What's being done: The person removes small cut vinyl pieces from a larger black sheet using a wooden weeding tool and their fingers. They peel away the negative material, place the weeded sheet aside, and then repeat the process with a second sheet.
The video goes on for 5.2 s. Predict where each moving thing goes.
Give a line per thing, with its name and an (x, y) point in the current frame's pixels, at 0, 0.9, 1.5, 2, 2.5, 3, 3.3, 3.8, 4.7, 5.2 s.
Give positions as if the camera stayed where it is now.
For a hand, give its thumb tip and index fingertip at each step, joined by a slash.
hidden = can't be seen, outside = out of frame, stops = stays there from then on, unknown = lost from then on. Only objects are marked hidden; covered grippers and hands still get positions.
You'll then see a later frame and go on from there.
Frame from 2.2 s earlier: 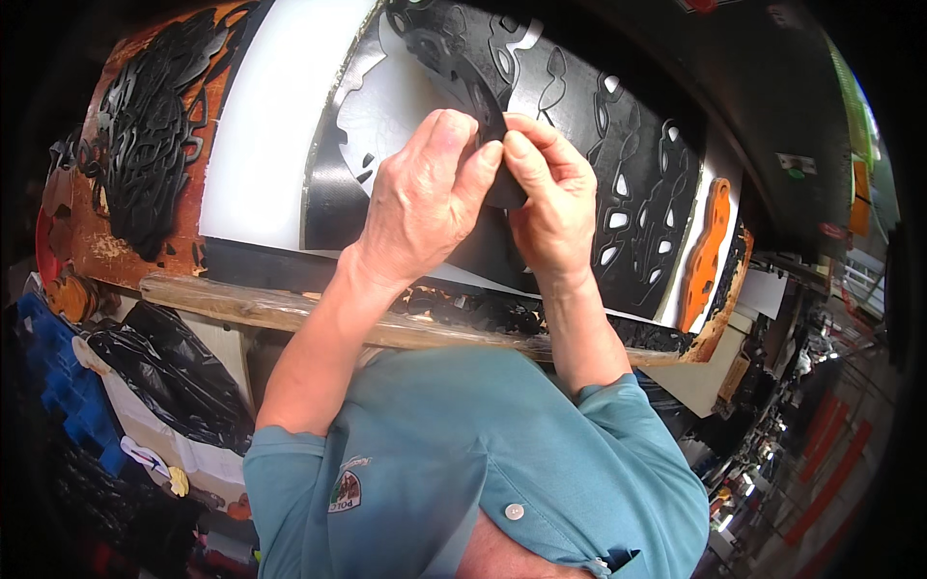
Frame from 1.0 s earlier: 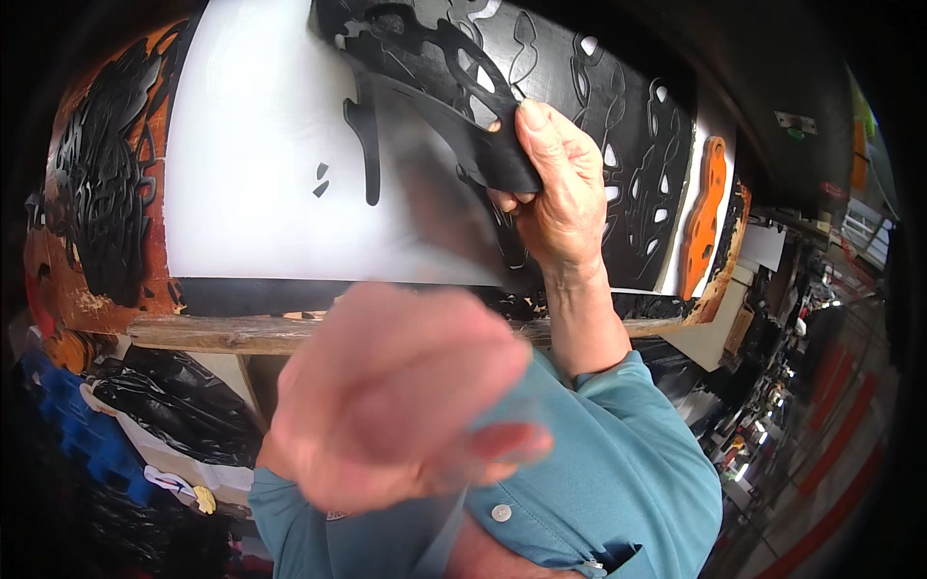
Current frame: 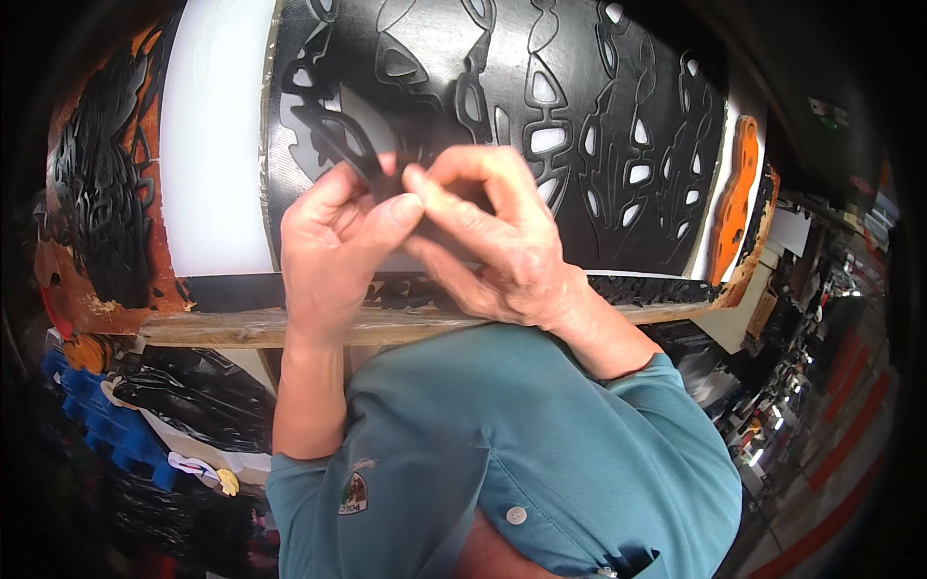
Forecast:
large black die-cut vinyl sheet: (500, 116) (502, 123) (497, 125) (499, 78) (497, 109) (497, 105) (494, 94) (485, 92) (486, 85) (487, 67)
black vinyl cutout strip with loops: (322, 116) (331, 113) (331, 130) (322, 138) (320, 136) (309, 142) (326, 127) (315, 128) (309, 159) (323, 163)
left hand: (388, 196)/(398, 161) (399, 221)/(394, 207) (388, 217)/(375, 219) (373, 236)/(368, 205) (379, 225)/(372, 208) (370, 238)/(355, 243) (366, 226)/(365, 216) (411, 222)/(387, 226) (393, 254)/(373, 267) (402, 268)/(389, 274)
right hand: (429, 238)/(410, 181) (431, 213)/(412, 173) (412, 204)/(398, 180) (443, 157)/(435, 111) (413, 195)/(393, 156) (403, 195)/(407, 187) (391, 226)/(416, 187) (393, 193)/(425, 215) (450, 123)/(497, 167) (458, 75)/(499, 121)

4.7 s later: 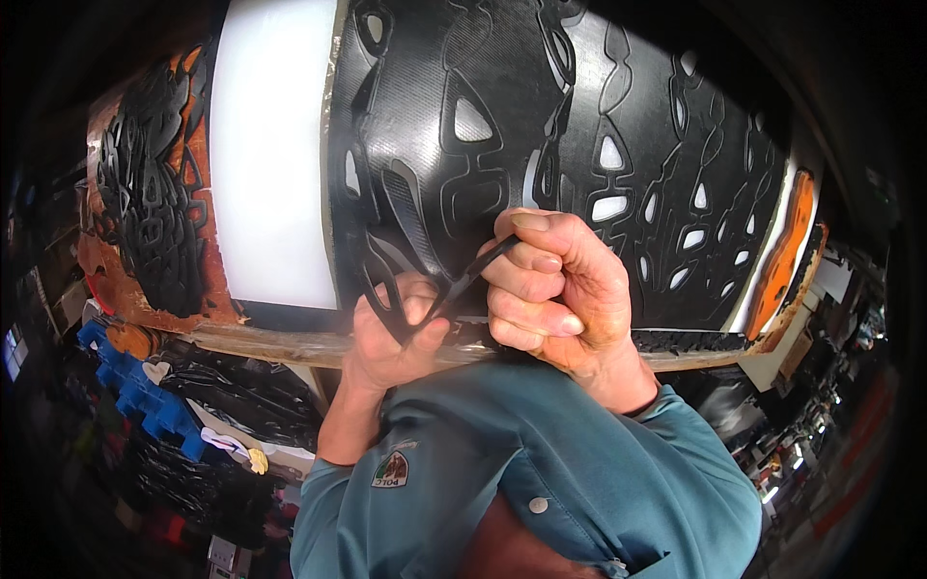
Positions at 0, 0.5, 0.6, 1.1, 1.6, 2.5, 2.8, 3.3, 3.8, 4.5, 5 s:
large black die-cut vinyl sheet: (558, 159) (560, 139) (558, 141) (565, 165) (573, 161) (574, 128) (578, 101) (563, 177) (570, 162) (577, 202) (575, 184)
black vinyl cutout strip with loops: (374, 210) (387, 211) (380, 214) (384, 200) (358, 181) (391, 191) (395, 191) (356, 179) (363, 178) (370, 253) (306, 223)
left hand: (453, 316)/(433, 319) (460, 324)/(447, 324) (458, 320)/(447, 318) (446, 288)/(453, 266) (468, 310)/(450, 319) (452, 334)/(437, 339) (450, 330)/(438, 337) (420, 252)/(415, 224) (416, 258)/(410, 234) (396, 394)/(415, 369) (417, 286)/(394, 232)
right hand: (521, 212)/(561, 264) (532, 161)/(570, 224) (523, 169)/(561, 233) (449, 305)/(496, 271) (507, 214)/(539, 282) (520, 136)/(569, 206) (519, 111)/(559, 183) (452, 337)/(495, 334) (422, 226)/(401, 185) (430, 179)/(408, 160) (504, 231)/(496, 205)

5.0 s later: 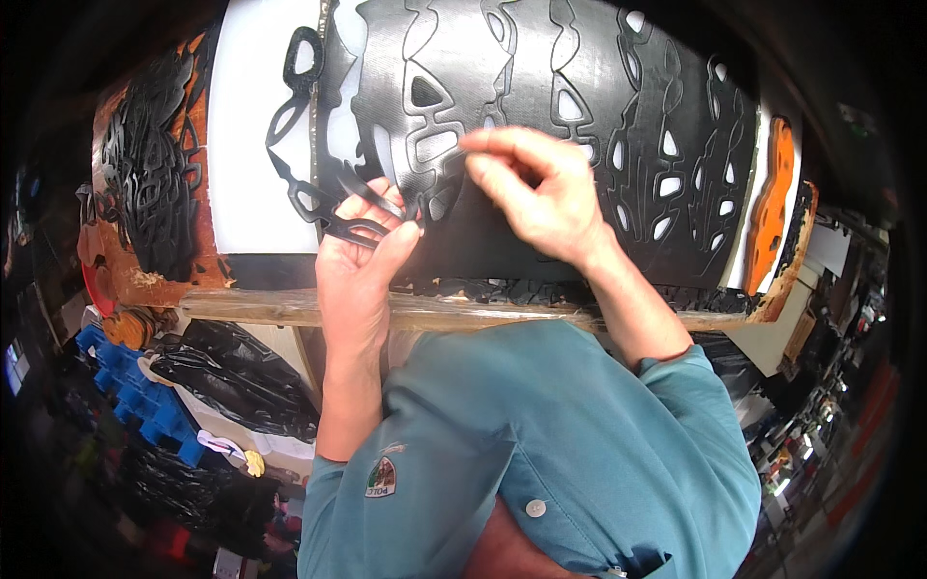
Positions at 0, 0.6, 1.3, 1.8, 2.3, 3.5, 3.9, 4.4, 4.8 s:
large black die-cut vinyl sheet: (536, 116) (533, 139) (523, 131) (525, 130) (518, 93) (560, 70) (576, 87) (576, 97) (549, 87)
black vinyl cutout strip with loops: (290, 166) (298, 158) (301, 136) (330, 89) (330, 69) (333, 36) (328, 30) (343, 59) (337, 53)
left hand: (390, 220)/(372, 180) (395, 231)/(396, 208) (429, 191)/(442, 192) (416, 208)/(438, 213) (403, 164)/(409, 149) (384, 43)/(405, 54) (353, 43)/(386, 60) (399, 139)/(408, 118) (342, 123)/(369, 115)
right hand: (472, 163)/(464, 143) (444, 207)/(452, 242) (461, 210)/(461, 239) (465, 211)/(478, 248) (475, 156)/(478, 140) (523, 105)/(526, 137) (521, 106)/(528, 138) (448, 145)/(454, 110) (431, 205)/(432, 162)

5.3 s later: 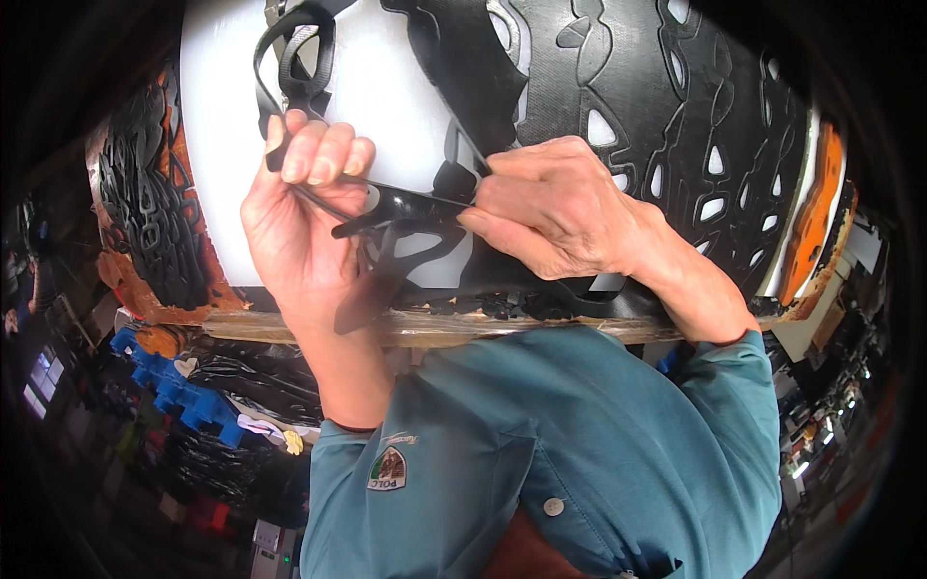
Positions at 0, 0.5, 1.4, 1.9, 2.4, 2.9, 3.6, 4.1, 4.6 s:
large black die-cut vinyl sheet: (565, 123) (565, 122) (566, 169) (561, 174) (560, 184) (562, 188) (561, 195) (562, 183) (563, 185)
black vinyl cutout strip with loops: (304, 80) (308, 76) (317, 101) (319, 104) hidden hidden hidden (359, 181) (366, 179)
left hand: (263, 124)/(281, 126) (273, 123)/(290, 106) (420, 246)/(409, 218) (452, 267)/(445, 311) (435, 308)/(402, 370) (407, 381)/(442, 348) (457, 282)/(454, 262) (455, 285)/(465, 263) (439, 319)/(456, 295)
right hand: (470, 228)/(510, 219) (487, 224)/(526, 222) (464, 315)/(461, 293) (472, 292)/(465, 317) (505, 333)/(533, 353) (542, 369)/(582, 362) (505, 344)/(510, 311) (494, 281)/(498, 297) (516, 307)/(523, 309)

